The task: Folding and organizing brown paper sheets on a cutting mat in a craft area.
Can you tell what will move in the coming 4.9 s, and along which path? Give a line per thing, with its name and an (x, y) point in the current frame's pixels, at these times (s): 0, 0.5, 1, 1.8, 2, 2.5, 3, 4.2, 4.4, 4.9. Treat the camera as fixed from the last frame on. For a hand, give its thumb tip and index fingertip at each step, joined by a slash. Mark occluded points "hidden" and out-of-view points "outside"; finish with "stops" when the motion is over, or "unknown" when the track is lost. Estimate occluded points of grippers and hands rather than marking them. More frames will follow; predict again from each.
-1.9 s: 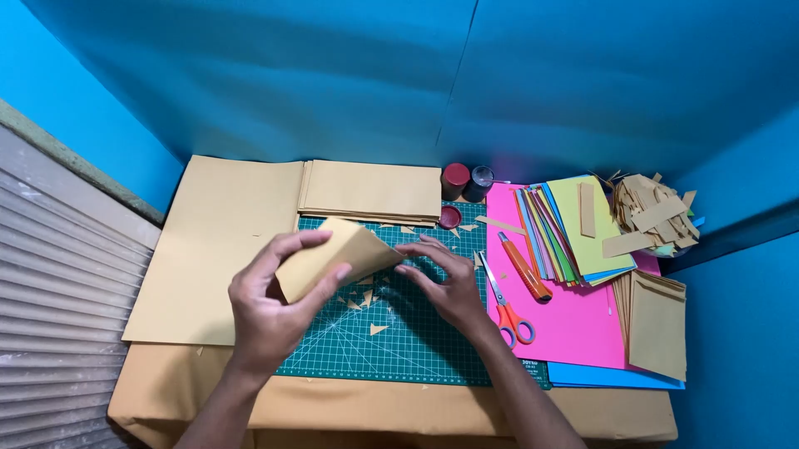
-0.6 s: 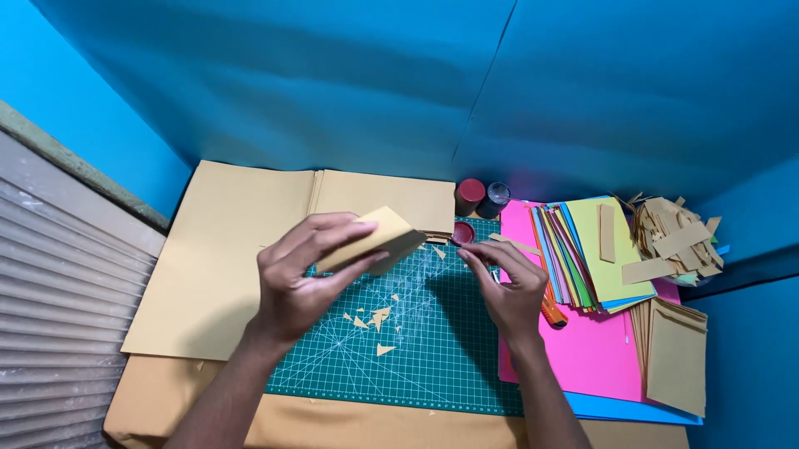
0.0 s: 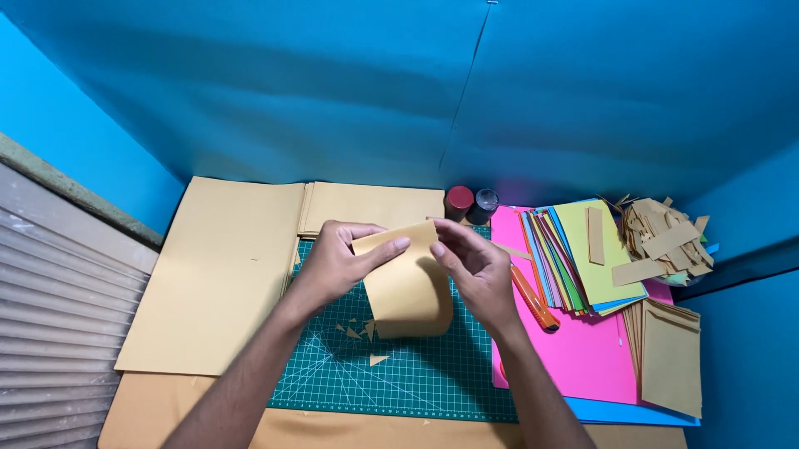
brown paper envelope: (406, 281) (406, 325) (390, 336) (400, 334) (396, 334) (398, 339) (394, 345) (402, 340) (397, 352) (403, 314)
left hand: (408, 245)/(410, 247) (396, 250)/(402, 246) (399, 261)/(405, 257) (385, 257)/(384, 251) (384, 257)/(382, 252) (389, 261)/(389, 256) (397, 271)/(398, 265) (386, 257)/(386, 255) (399, 273)/(404, 269) (396, 276)/(394, 264)
right hand: (434, 246)/(431, 217) (422, 269)/(428, 243) (412, 265)/(411, 258) (426, 259)/(424, 257) (425, 260)/(424, 258) (423, 263)/(422, 260) (417, 269)/(415, 266) (426, 263)/(423, 260) (415, 273)/(412, 269) (448, 246)/(446, 241)

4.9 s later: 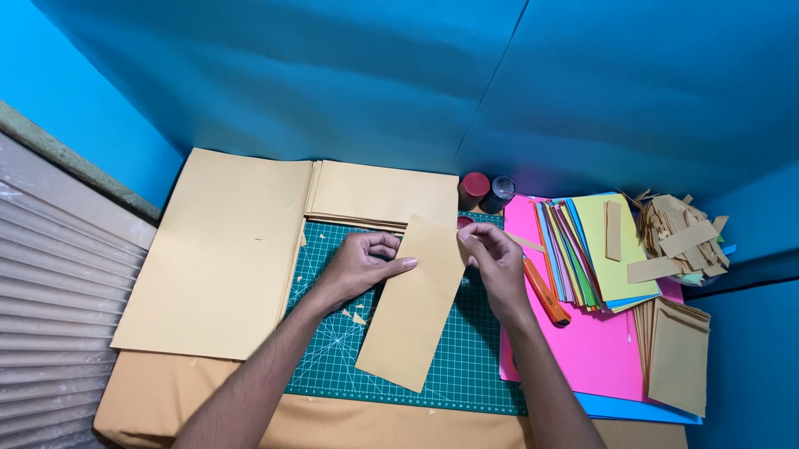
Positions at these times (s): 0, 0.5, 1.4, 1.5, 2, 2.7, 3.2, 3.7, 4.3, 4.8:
brown paper envelope: (413, 303) (427, 259) (393, 199) (396, 202) (423, 221) (408, 228) (408, 209) (403, 222) (382, 213) (384, 202)
left hand: (409, 264)/(405, 251) (414, 274)/(413, 255) (343, 209)/(339, 191) (343, 212)/(340, 195) (350, 246)/(358, 256) (335, 233)/(341, 239) (324, 192)/(321, 188) (326, 193)/(321, 191) (323, 199)/(316, 189) (350, 220)/(329, 184)
right hand: (464, 235)/(460, 230) (456, 242)/(457, 231) (476, 226)/(491, 199) (477, 226)/(490, 205) (468, 240)/(507, 207) (480, 236)/(481, 230) (486, 231)/(493, 217) (480, 229)/(485, 216) (448, 240)/(453, 225) (445, 239)/(458, 221)

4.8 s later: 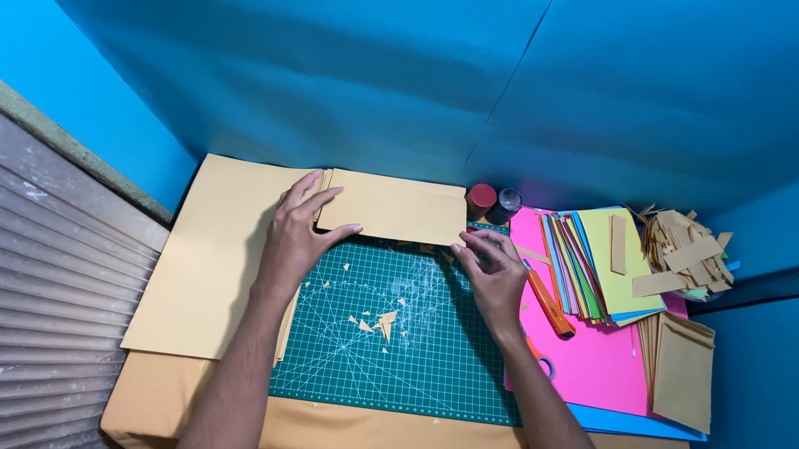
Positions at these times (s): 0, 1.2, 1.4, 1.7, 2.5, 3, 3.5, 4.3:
thin brown paper strip: hidden hidden hidden (275, 212) (410, 306) (414, 281) (415, 286) (447, 265)
left hand: (360, 227)/(340, 191) (281, 239)/(279, 229) (280, 240)/(280, 234) (279, 240)/(280, 237) (389, 358)/(389, 305) (406, 287)/(407, 274) (399, 290)/(405, 276) (380, 272)/(381, 248)
right hand: (452, 247)/(465, 230) (434, 264)/(432, 256) (435, 265)/(433, 257) (441, 260)/(439, 250) (437, 271)/(427, 251) (428, 278)/(414, 259) (412, 292)/(409, 262) (454, 269)/(448, 261)

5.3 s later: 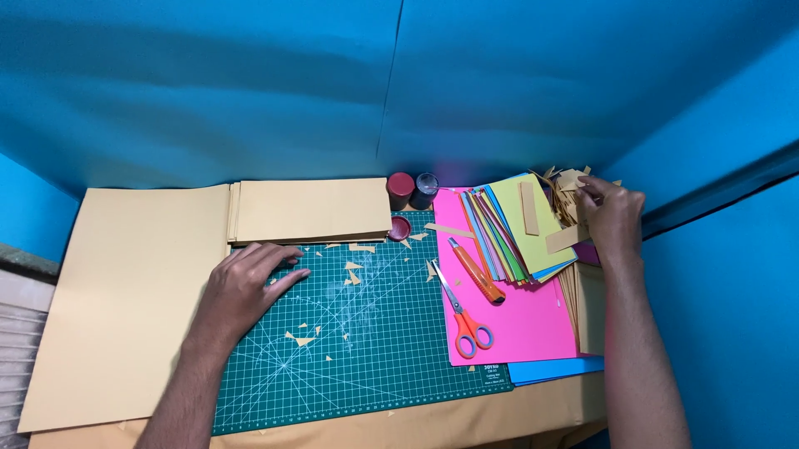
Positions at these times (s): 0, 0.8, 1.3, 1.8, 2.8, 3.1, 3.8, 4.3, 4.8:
large brown paper sheet: (137, 299) (137, 299) (137, 299) (137, 299) (147, 293) (82, 297) (302, 254) (341, 250) (348, 256)
left hand: (302, 275)/(299, 254) (297, 272)/(295, 254) (297, 273)/(297, 255) (283, 261)/(271, 256) (153, 279)/(148, 287) (90, 287)/(65, 297) (353, 286)/(347, 275) (264, 243)/(253, 224) (275, 261)/(269, 254)
right hand: (579, 194)/(580, 180) (468, 243)/(458, 233) (578, 213)/(571, 205) (584, 202)/(587, 187) (337, 285)/(332, 280) (339, 280)/(332, 273) (380, 298)/(346, 259) (364, 251)/(363, 265) (375, 250)/(383, 263)

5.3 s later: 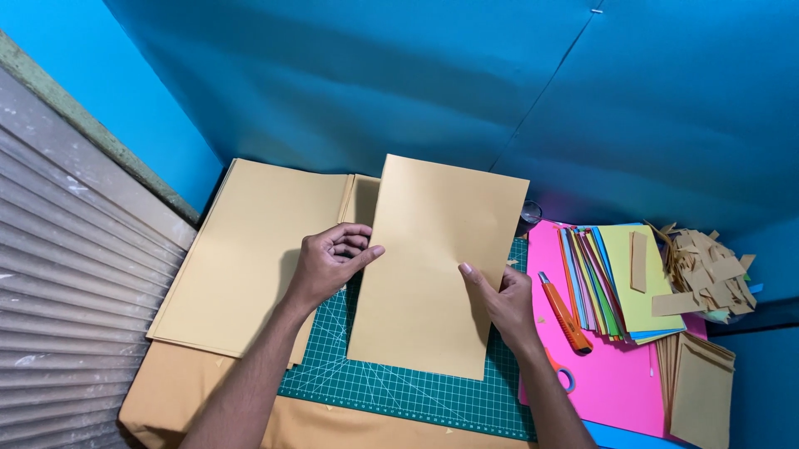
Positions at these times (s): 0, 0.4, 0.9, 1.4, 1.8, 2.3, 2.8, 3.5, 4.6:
large brown paper sheet: (437, 266) (435, 266) (431, 266) (426, 252) (482, 352) (413, 292) (429, 335) (406, 354) (400, 349)
left hand: (378, 251)/(370, 235) (377, 249)/(371, 233) (372, 250)/(365, 232) (357, 241)/(358, 223) (366, 316)/(383, 316) (441, 361)/(450, 348) (419, 304)/(417, 263) (369, 305)/(368, 292) (368, 307)/(369, 282)
right hand: (464, 267)/(468, 283) (461, 262)/(466, 277) (471, 252)/(467, 273) (481, 266)/(472, 262) (533, 331)/(511, 305) (530, 314)/(492, 290) (477, 316)/(472, 297) (462, 318)/(480, 286) (436, 318)/(447, 274)

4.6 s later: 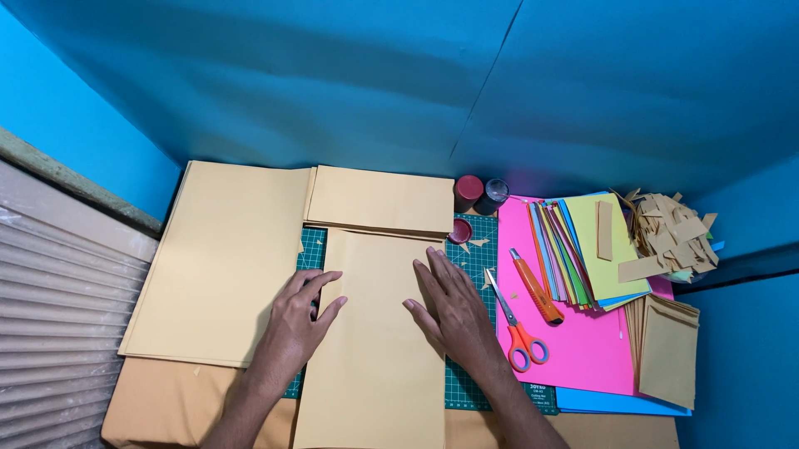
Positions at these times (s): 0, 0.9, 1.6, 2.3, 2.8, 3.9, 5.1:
large brown paper sheet: (377, 337) (409, 339) stops
left hand: (342, 299)/(341, 274) (412, 310)/(419, 262) (429, 318)/(435, 265) stops
right hand: (409, 303)/(417, 260) (426, 291)/(421, 264) (441, 282)/(437, 261) (443, 277)/(440, 255) (443, 276)/(442, 256) (443, 279)/(437, 260) (443, 281)/(434, 258)

